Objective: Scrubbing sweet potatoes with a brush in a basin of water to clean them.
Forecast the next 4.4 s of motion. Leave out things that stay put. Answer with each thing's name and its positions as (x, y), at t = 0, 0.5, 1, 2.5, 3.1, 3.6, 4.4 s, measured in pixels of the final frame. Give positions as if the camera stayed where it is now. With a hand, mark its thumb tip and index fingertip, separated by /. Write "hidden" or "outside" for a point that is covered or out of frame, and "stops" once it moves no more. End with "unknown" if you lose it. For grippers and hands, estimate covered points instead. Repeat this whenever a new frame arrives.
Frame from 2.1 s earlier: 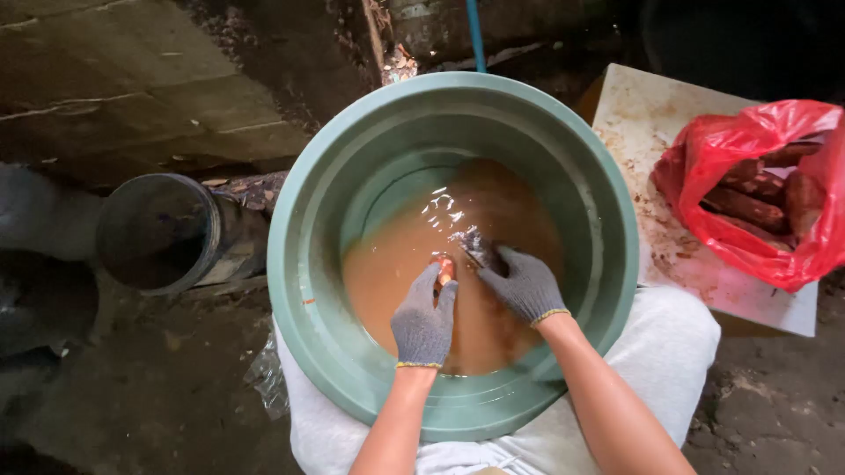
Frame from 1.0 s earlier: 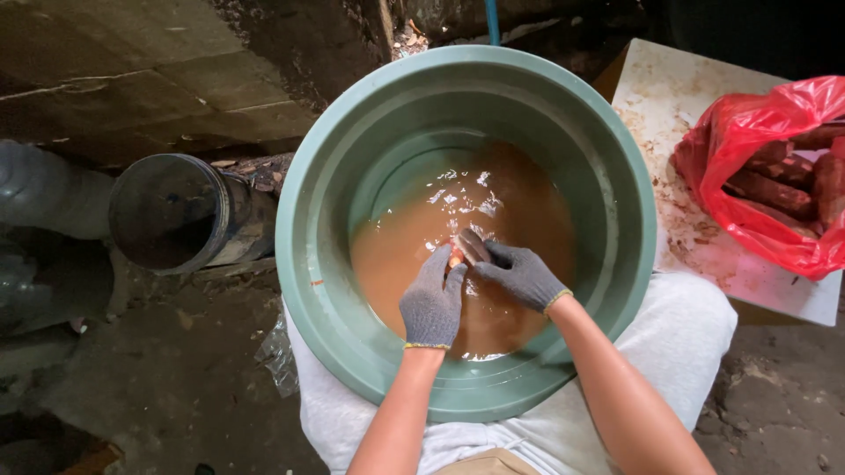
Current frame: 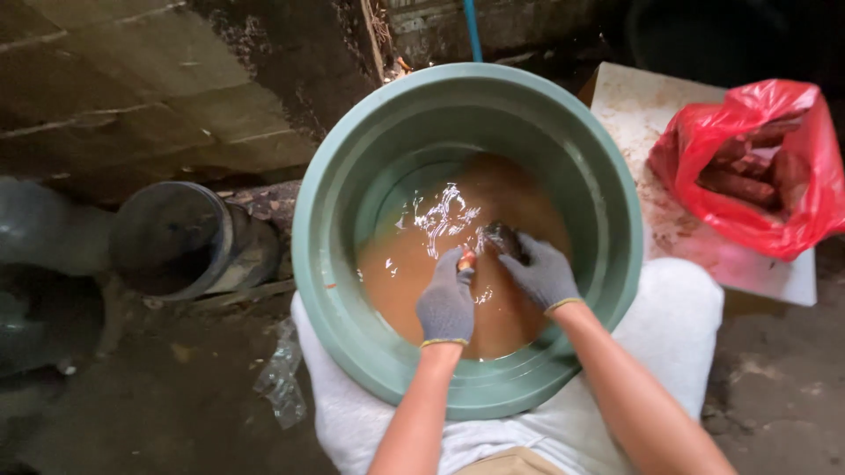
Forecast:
reddish sweet potato: (466, 261) (463, 279) (469, 311) (467, 316) (481, 312) (479, 283) (473, 319)
small scrubbing brush: (500, 241) (501, 264) (483, 307) (485, 317) (517, 292) (541, 273) (490, 320)
left hand: (467, 270)/(459, 252) (461, 292)/(456, 272) (459, 318)/(456, 302) (477, 318)/(460, 316) (462, 306)/(451, 305) (432, 293)/(441, 288) (470, 307)/(457, 313)
right hand: (498, 257)/(517, 236) (495, 281)/(511, 262) (482, 326)/(495, 311) (481, 330)/(492, 332) (514, 306)/(532, 303) (531, 293)/(551, 274) (480, 335)/(499, 334)

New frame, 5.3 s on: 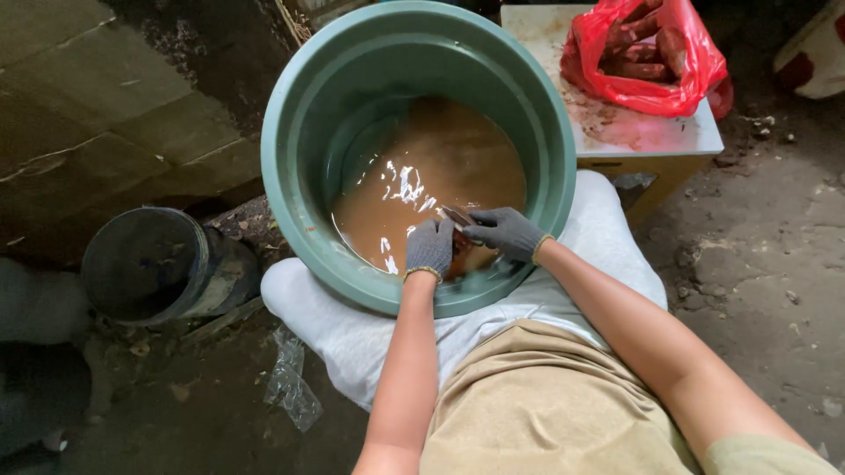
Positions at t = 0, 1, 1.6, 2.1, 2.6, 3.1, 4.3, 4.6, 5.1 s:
reddish sweet potato: (458, 244) (464, 230) (462, 232) (459, 226) (430, 174) (477, 200) (449, 210) (450, 208) (457, 205)
small scrubbing brush: (459, 218) (470, 213) (466, 217) (469, 212) (484, 185) (508, 169) (474, 198) (468, 209) (500, 173)
left hand: (453, 217)/(447, 232) (451, 215)/(442, 231) (451, 212)/(442, 231) (449, 206)/(438, 223) (399, 194)/(405, 197) (449, 203)/(439, 204) (464, 230)/(441, 224) (457, 229)/(439, 224) (467, 224)/(444, 222)
right hand: (461, 228)/(470, 233) (468, 231)/(487, 228) (469, 229)/(476, 216) (467, 225)/(482, 218) (487, 191)/(491, 188) (503, 166)/(495, 174) (473, 219)/(481, 185) (470, 232)/(474, 197) (497, 189)/(513, 166)

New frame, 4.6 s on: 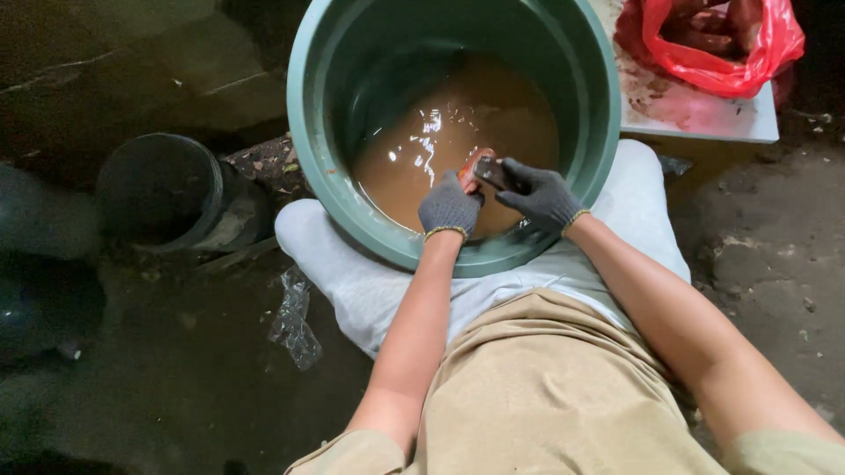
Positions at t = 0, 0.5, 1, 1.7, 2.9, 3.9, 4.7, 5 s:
small scrubbing brush: (492, 173) (531, 139) (512, 153) (514, 152) (490, 178) (485, 178) (493, 159) (487, 178)
left hand: (479, 192)/(460, 185) (490, 188)/(466, 184) (484, 193)/(464, 185) (478, 196)/(463, 181) (469, 201)/(469, 181) (459, 196)/(458, 160) (468, 194)/(463, 152) (467, 189)/(459, 150)
right hand: (491, 197)/(500, 161) (526, 155)/(545, 133) (513, 168)/(526, 143) (510, 171)/(527, 142) (488, 193)/(499, 163) (494, 191)/(494, 169) (498, 174)/(504, 155) (495, 198)/(500, 169)

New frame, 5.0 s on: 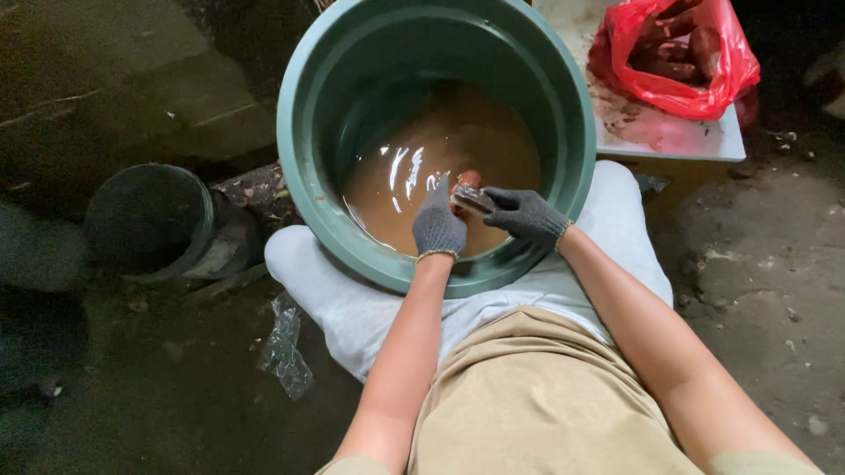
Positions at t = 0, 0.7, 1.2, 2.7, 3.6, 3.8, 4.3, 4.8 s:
reddish sweet potato: (465, 189) (460, 182) (466, 174) (466, 189) (461, 179) (470, 183) (434, 176) (459, 177)
small scrubbing brush: (474, 201) (474, 200) (493, 178) (484, 178) (476, 194) (499, 175) (476, 206) (502, 170)
left hand: (455, 211)/(446, 174) (453, 208)/(438, 169) (478, 199)/(453, 175) (459, 189)/(460, 197) (452, 185)/(449, 187) (458, 180)/(457, 184) (423, 184)/(432, 194) (455, 180)/(447, 175)
right hand: (482, 220)/(486, 191) (487, 220)/(483, 192) (483, 205)/(489, 192) (477, 200)/(494, 177) (473, 215)/(484, 185) (492, 191)/(506, 178) (482, 224)/(493, 206) (496, 184)/(515, 171)

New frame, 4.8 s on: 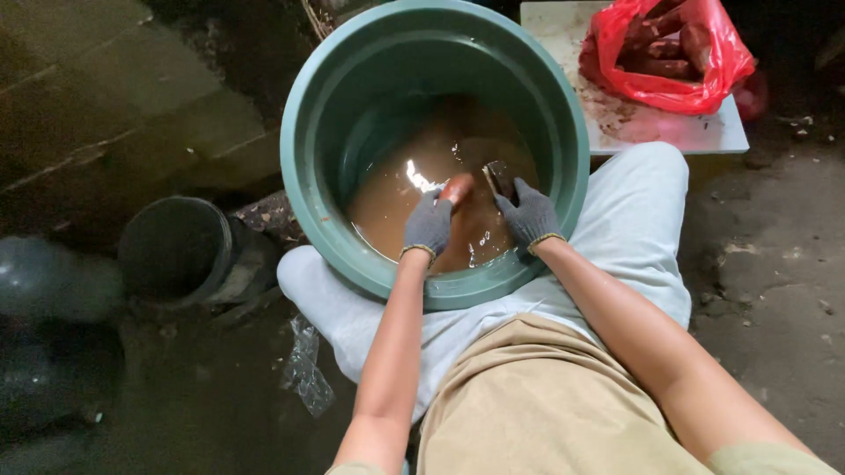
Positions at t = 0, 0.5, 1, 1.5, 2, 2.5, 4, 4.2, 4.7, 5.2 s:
reddish sweet potato: (456, 191) (459, 234) (458, 228) (456, 222) (455, 214) (447, 224) stops
small scrubbing brush: (499, 182) (498, 184) (495, 186) (492, 188) (483, 195) (464, 213) stops
left hand: (451, 195)/(445, 190) (462, 232)/(453, 237) (450, 241)/(446, 244) (452, 227)/(445, 222) (463, 214)/(443, 224) (457, 221)/(444, 224) (457, 223)/(449, 223) (455, 223)/(444, 225) (456, 221)/(443, 222) (457, 221)/(440, 218)
right hand: (493, 196)/(513, 182) (491, 198)/(511, 187) (492, 201)/(510, 186) (490, 203)/(508, 187) (484, 210)/(497, 189) (468, 226)/(470, 217) (469, 226)/(475, 213) (472, 229)/(476, 217) stops

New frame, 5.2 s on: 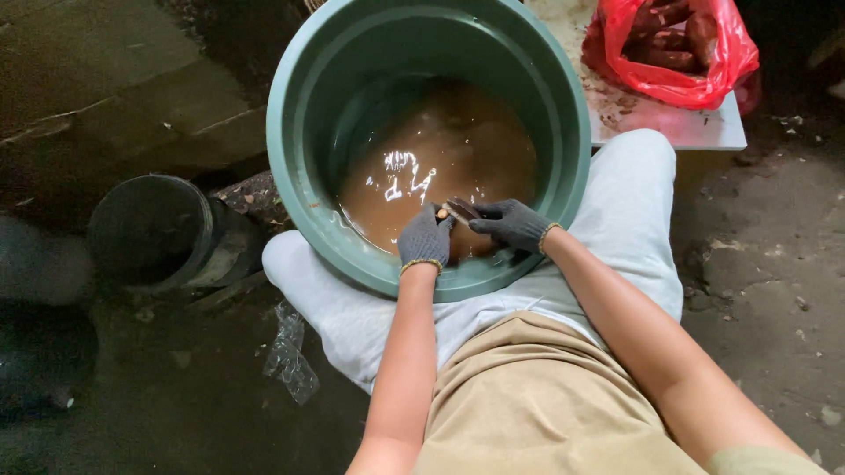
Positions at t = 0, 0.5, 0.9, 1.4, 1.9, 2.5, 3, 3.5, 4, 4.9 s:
reddish sweet potato: (445, 216) (445, 216) (449, 209) (444, 205) (457, 198) (481, 205) (461, 200) (458, 191) (448, 203) (444, 196)
small scrubbing brush: (462, 211) (462, 209) (485, 181) (447, 210) (506, 170) (518, 164) (487, 181) (458, 211) (450, 175) (456, 181)
left hand: (452, 215)/(435, 211) (452, 216)/(439, 215) (414, 193)/(414, 192) (402, 204)/(411, 205) (407, 193)/(418, 192) (473, 203)/(483, 201) (439, 199)/(466, 202) (427, 198)/(457, 213) (406, 196)/(449, 195) (404, 195)/(448, 193)
right hand: (467, 228)/(468, 216) (467, 226)/(470, 212) (481, 198)/(490, 184) (453, 231)/(462, 199) (513, 172)/(501, 179) (507, 178)/(508, 172) (485, 206)/(499, 170) (476, 226)/(458, 186) (466, 198)/(452, 158) (455, 198)/(460, 171)

